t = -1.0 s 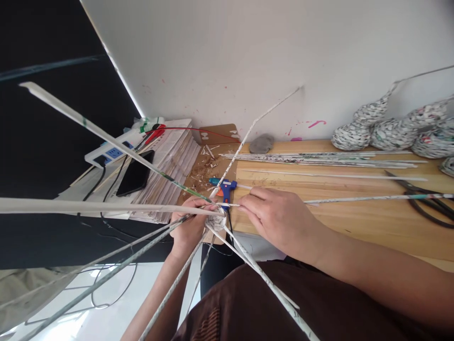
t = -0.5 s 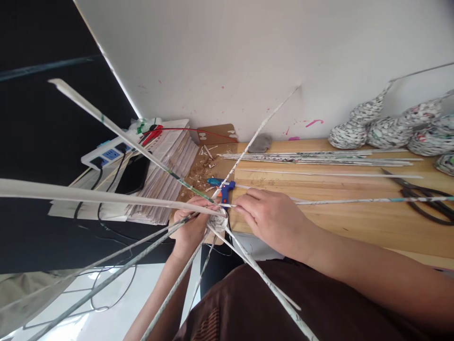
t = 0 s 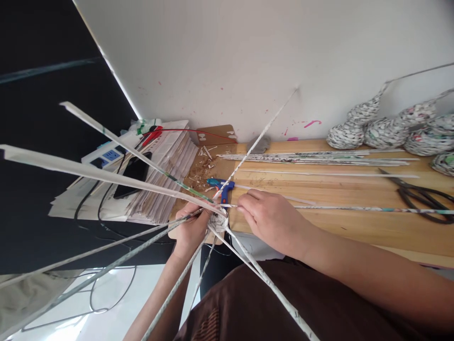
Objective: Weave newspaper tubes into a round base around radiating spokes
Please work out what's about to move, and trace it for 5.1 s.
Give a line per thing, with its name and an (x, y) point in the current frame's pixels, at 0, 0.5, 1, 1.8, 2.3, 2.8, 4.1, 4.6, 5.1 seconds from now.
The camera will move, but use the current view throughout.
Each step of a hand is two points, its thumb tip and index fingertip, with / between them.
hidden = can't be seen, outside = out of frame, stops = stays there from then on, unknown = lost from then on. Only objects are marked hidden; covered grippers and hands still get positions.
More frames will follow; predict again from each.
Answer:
woven newspaper base with spokes: (219, 222) (221, 222) (224, 222) (226, 210) (231, 198) (251, 164) (260, 195) (264, 197) (269, 196)
left hand: (213, 206)/(213, 206) (218, 206)/(214, 206) (223, 207)/(218, 209) (227, 196)/(222, 189) (233, 185)/(228, 182) (251, 155)/(245, 155) (262, 184)/(253, 184) (266, 184)/(260, 183) (267, 185)/(263, 184)
right hand: (242, 207)/(241, 211) (233, 209)/(227, 205) (235, 206)/(233, 207) (260, 193)/(257, 194) (259, 205)/(258, 210) (269, 174)/(260, 162) (260, 182)/(258, 187) (262, 181)/(262, 188) (266, 177)/(266, 178)

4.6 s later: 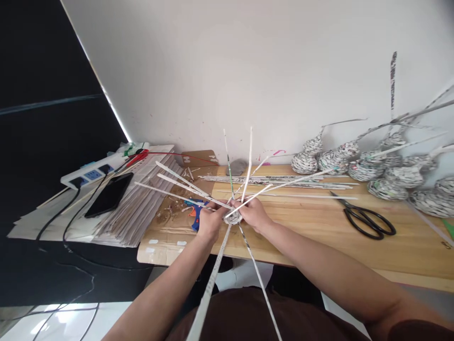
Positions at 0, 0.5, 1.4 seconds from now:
woven newspaper base with spokes: (233, 216) (237, 216) (223, 236)
left hand: (233, 204)/(230, 203) (235, 205)/(232, 204) (228, 228)/(223, 223)
right hand: (230, 201)/(232, 207) (233, 197)/(236, 199) (232, 207)/(233, 205)

